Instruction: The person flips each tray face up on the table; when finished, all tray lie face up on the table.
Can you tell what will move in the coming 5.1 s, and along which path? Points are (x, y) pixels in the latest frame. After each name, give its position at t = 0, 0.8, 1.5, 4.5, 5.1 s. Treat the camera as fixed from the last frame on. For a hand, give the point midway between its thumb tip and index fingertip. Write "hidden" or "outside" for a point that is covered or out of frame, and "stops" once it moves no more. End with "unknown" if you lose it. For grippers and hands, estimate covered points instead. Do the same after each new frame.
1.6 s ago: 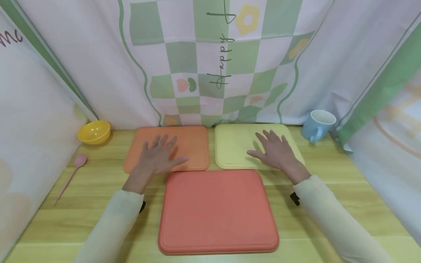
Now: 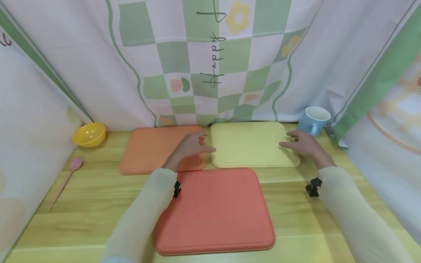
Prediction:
yellow tray: (253, 144) (253, 144) (252, 144) (286, 109) hidden
left hand: (220, 141) (225, 141) (224, 145) (227, 127) unknown
right hand: (292, 138) (298, 140) (296, 144) (311, 68) unknown

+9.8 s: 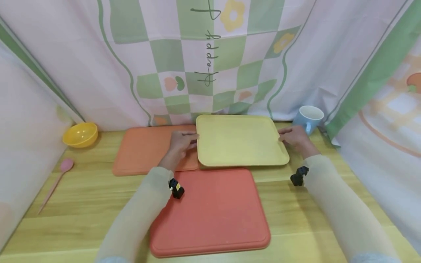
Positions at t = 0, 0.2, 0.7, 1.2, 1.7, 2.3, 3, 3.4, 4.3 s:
yellow tray: (239, 140) (243, 141) (246, 141) stops
left hand: (207, 133) (210, 135) (214, 136) (216, 138) (215, 142) (216, 140) (204, 134) (188, 134) unknown
right hand: (287, 136) (290, 136) (294, 135) (296, 135) (296, 136) (294, 135) (268, 130) (249, 129) unknown

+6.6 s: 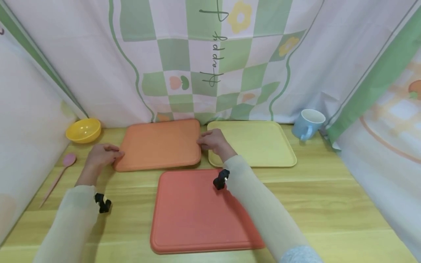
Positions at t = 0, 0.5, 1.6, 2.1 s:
orange tray: (160, 145) (166, 142) (182, 133) hidden
left hand: (131, 151) (135, 150) (156, 136) unknown
right hand: (207, 138) (211, 131) (222, 106) unknown

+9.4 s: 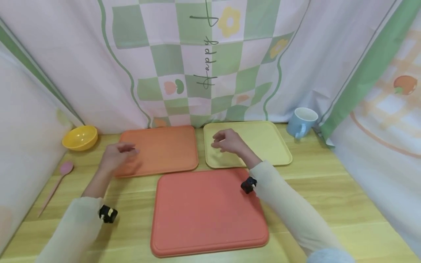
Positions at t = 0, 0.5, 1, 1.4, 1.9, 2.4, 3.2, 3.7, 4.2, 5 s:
red tray: (208, 211) (208, 211) (208, 211) (208, 211) (208, 211) (208, 211) (209, 209) (221, 201) (235, 191) (270, 176)
left hand: (145, 148) (162, 155) (167, 167) (172, 176) (171, 182) (171, 182) (171, 182) (178, 180) (191, 179) (199, 167)
right hand: (221, 141) (229, 149) (244, 160) (255, 167) (265, 173) (267, 176) (258, 177) (267, 161) (275, 139) (298, 116)

